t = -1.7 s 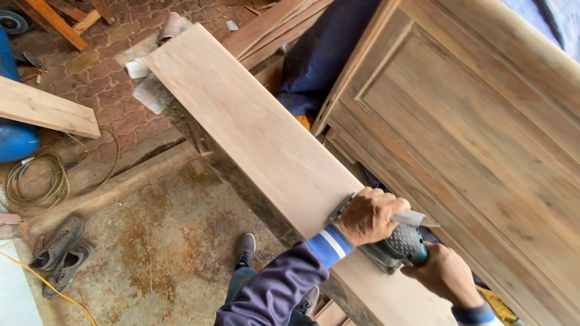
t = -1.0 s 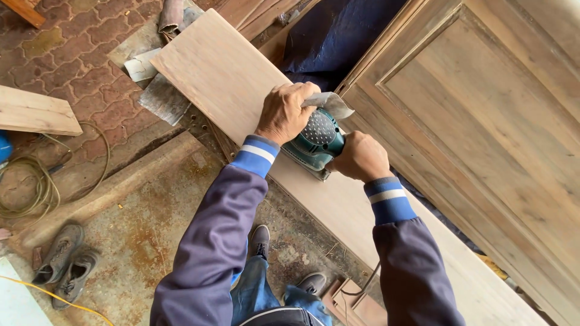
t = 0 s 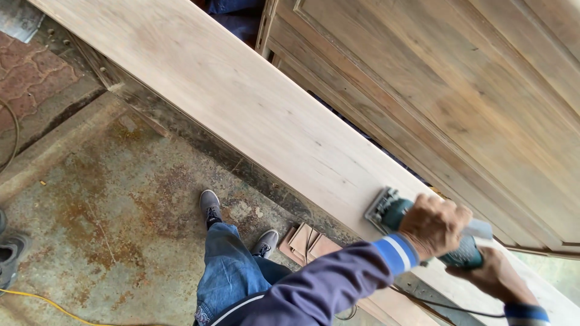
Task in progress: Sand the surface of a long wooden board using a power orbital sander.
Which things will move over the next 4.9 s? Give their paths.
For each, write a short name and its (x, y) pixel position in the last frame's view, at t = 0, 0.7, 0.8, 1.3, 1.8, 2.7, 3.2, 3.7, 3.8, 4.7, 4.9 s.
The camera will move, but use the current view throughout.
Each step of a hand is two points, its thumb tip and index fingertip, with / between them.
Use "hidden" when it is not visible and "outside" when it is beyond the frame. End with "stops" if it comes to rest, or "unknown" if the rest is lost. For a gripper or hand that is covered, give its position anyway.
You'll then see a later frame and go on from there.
teal orbital sander: (435, 237) (398, 217) (376, 204) (242, 132) (190, 119) (405, 240) (455, 288) (352, 199) (328, 180) (442, 233) (439, 219)
folded gray sandpaper piece: (477, 229) (421, 200) (394, 186) (245, 93) (185, 74) (433, 228) (497, 288) (367, 173) (339, 150) (476, 216) (472, 201)
left hand: (465, 218)/(455, 216) (409, 201)/(405, 191) (384, 188)/(378, 177) (233, 98)/(223, 90) (173, 76)/(162, 69) (419, 218)/(409, 220) (477, 272)/(471, 268) (355, 175)/(350, 167) (328, 153)/(324, 148) (462, 214)/(456, 205) (457, 203)/(453, 193)
right hand: (446, 269)/(461, 263) (410, 242)/(424, 232) (390, 229)/(405, 221) (261, 157)/(276, 141) (216, 148)/(234, 129) (413, 270)/(431, 264) (463, 320)/(479, 316) (367, 226)/(372, 207) (345, 207)/(352, 190) (447, 259)/(460, 252) (449, 250)/(459, 237)

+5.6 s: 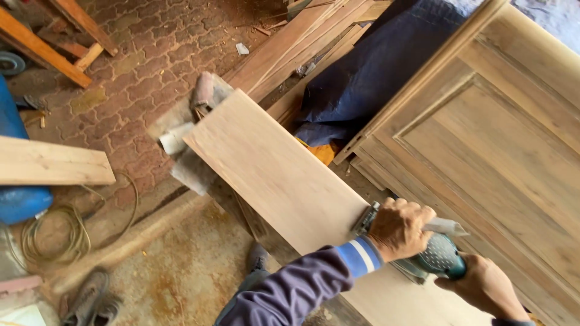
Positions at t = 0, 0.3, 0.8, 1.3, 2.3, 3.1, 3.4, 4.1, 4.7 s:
teal orbital sander: (423, 252) (352, 181) (264, 107) (356, 180) (466, 289) (268, 140) (253, 128) (393, 221) (478, 299)
folded gray sandpaper piece: (445, 227) (366, 151) (269, 70) (371, 146) (496, 270) (269, 99) (252, 87) (414, 186) (515, 284)
left hand: (431, 231)/(425, 217) (351, 154)/(349, 145) (257, 67)/(255, 66) (358, 148)/(353, 138) (482, 273)/(474, 257) (258, 99)/(253, 96) (239, 85)/(236, 83) (401, 189)/(393, 175) (499, 287)/(490, 268)
right hand: (438, 282)/(451, 273) (364, 211)/(376, 201) (284, 138)/(296, 125) (370, 210)/(386, 200) (474, 322)/(488, 313) (285, 164)/(296, 154) (273, 155)/(289, 143) (407, 251)/(427, 248) outside

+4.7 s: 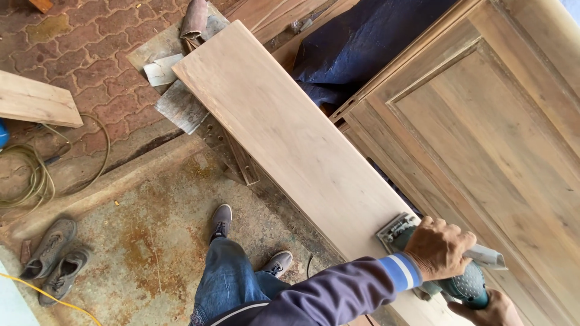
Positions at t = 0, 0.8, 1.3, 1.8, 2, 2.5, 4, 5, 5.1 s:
teal orbital sander: (446, 272) (297, 110) (257, 69) (353, 171) (396, 226) (424, 267) (300, 152) (327, 185) (303, 165)
folded gray sandpaper piece: (485, 257) (310, 64) (265, 19) (373, 134) (425, 198) (454, 251) (306, 112) (337, 152) (311, 126)
left hand: (471, 259)/(464, 242) (295, 59)/(291, 60) (248, 8)/(247, 15) (355, 131)/(351, 123) (406, 195)/(403, 182) (441, 255)/(434, 238) (295, 112)/(287, 108) (324, 153)/(318, 147) (298, 127)/(293, 123)
right hand: (450, 307)/(461, 299) (312, 138)/(325, 133) (273, 102)/(287, 95) (364, 202)/(377, 198) (402, 258)/(418, 254) (432, 299)/(442, 290) (317, 178)/(330, 171) (343, 214)/(361, 210) (320, 191)/(336, 185)

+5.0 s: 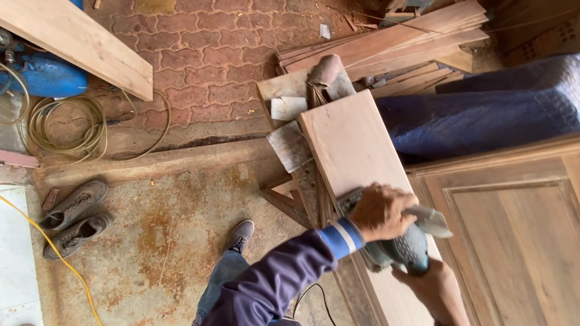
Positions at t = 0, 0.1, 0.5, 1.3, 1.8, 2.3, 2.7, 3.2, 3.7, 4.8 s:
teal orbital sander: (395, 243) (382, 216) (338, 127) (424, 302) (422, 305) (362, 139) (358, 127) (412, 269) (384, 194) (422, 266)
folded gray sandpaper piece: (430, 221) (416, 189) (365, 86) (465, 294) (465, 293) (397, 103) (387, 88) (457, 250) (425, 164) (470, 249)
left hand: (415, 216)/(408, 208) (402, 184)/(396, 177) (355, 79)/(347, 84) (450, 289)/(443, 276) (448, 289)/(443, 274) (377, 96)/(374, 96) (371, 79)/(366, 80) (437, 244)/(437, 232) (407, 157)/(402, 153) (450, 241)/(450, 232)
right hand: (396, 275)/(412, 276) (386, 246)/(400, 245) (340, 160)/(352, 159) (411, 312)/(426, 308) (408, 312)/(423, 309) (364, 172)/(377, 165) (360, 161)/(372, 154) (408, 308)/(420, 302) (380, 227)/(397, 226) (412, 304)/(424, 303)

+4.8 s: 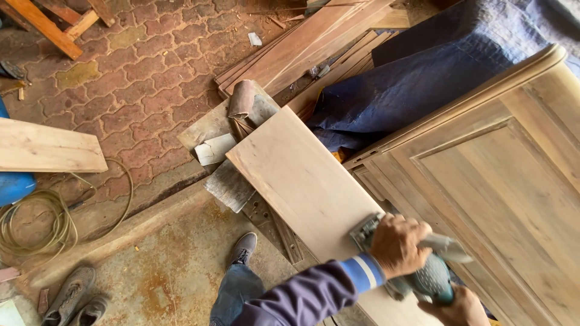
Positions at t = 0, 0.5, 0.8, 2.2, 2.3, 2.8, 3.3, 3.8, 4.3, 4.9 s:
teal orbital sander: (413, 268) (388, 228) (322, 166) (330, 211) (318, 199) (367, 254) (338, 208) (287, 147) (358, 189) (463, 320)
folded gray sandpaper piece: (446, 247) (416, 197) (340, 129) (351, 178) (334, 166) (393, 225) (361, 173) (302, 108) (385, 151) (516, 304)
left hand: (426, 243)/(422, 235) (400, 195)/(393, 190) (324, 120)/(318, 129) (336, 168)/(331, 172) (322, 158)/(317, 160) (375, 219)/(370, 216) (342, 167)/(338, 167) (285, 95)/(283, 101) (368, 144)/(362, 140) (494, 298)/(491, 283)
right hand: (420, 303)/(433, 296) (394, 258)/(407, 253) (334, 194)/(347, 184) (339, 238)/(353, 228) (327, 228)/(340, 217) (374, 283)/(389, 278) (348, 237)/(361, 227) (300, 180)/(316, 168) (363, 219)/(374, 213) outside

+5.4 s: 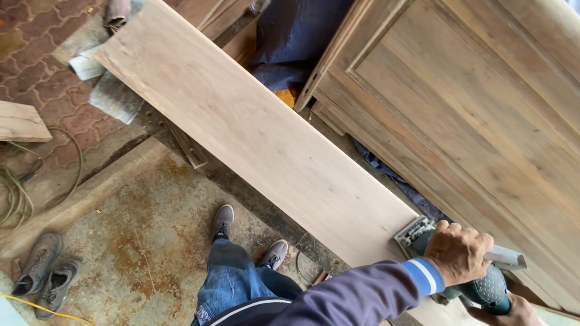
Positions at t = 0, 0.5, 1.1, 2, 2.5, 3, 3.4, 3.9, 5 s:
teal orbital sander: (465, 274) (404, 219) (251, 114) (250, 114) (367, 213) (433, 273) (365, 196) (343, 184) (254, 150)
folded gray sandpaper piece: (505, 258) (427, 189) (250, 63) (249, 61) (390, 174) (465, 258) (385, 162) (361, 144) (254, 103)
left hand: (488, 260)/(478, 248) (411, 190)/(402, 185) (232, 61)/(231, 63) (231, 57)/(229, 59) (373, 174)/(365, 166) (447, 256)/(437, 244) (368, 161)/(360, 157) (344, 143)/(337, 140) (234, 101)/(233, 104)
right hand: (471, 311)/(480, 296) (429, 237)/(438, 230) (272, 141)/(285, 133) (269, 141)/(282, 134) (379, 240)/(391, 233) (444, 302)/(455, 294) (379, 223)/(388, 216) (357, 213)/(365, 203) (276, 175)/(289, 167)

